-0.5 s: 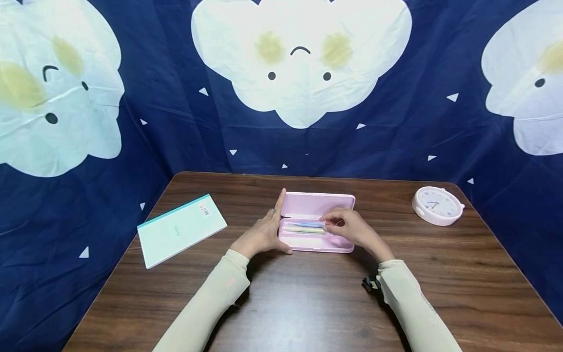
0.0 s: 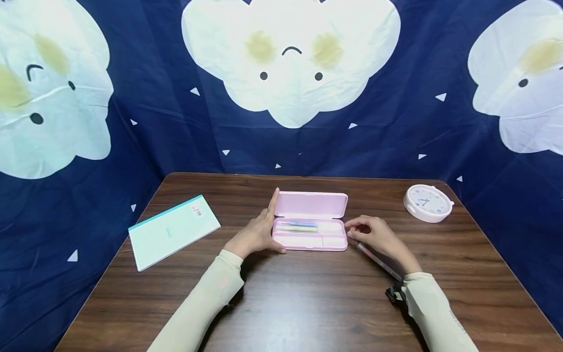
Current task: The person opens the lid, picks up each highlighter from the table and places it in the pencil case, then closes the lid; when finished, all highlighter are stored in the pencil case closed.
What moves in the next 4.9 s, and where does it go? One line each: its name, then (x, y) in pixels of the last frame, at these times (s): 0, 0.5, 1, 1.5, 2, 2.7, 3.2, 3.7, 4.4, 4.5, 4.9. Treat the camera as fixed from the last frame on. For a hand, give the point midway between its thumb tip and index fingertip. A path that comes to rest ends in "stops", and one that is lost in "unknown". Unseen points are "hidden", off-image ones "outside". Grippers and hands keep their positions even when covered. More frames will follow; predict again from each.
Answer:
pink highlighter: (379, 262) (379, 262) (379, 262) (379, 262) (378, 258) (369, 248) (338, 230) (312, 226) (296, 228) stops
right hand: (341, 231) (372, 246) (385, 264) (383, 269) (382, 267) (373, 252) (344, 236) (322, 231) (302, 231) stops

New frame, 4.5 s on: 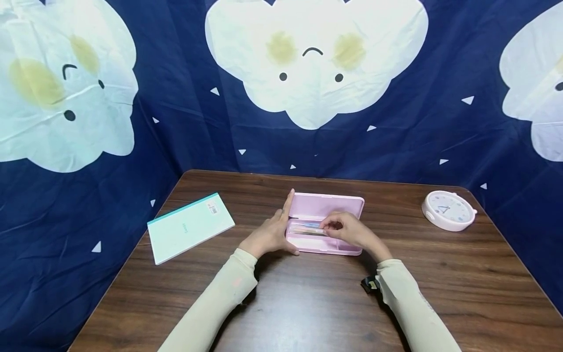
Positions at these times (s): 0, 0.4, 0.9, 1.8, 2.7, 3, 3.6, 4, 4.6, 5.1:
left hand: (289, 222) (290, 223) (290, 222) (291, 221) (290, 222) (290, 227) (290, 231) stops
right hand: (316, 232) (315, 233) (315, 233) (368, 207) (354, 208) (355, 214) (355, 219) (353, 231) stops

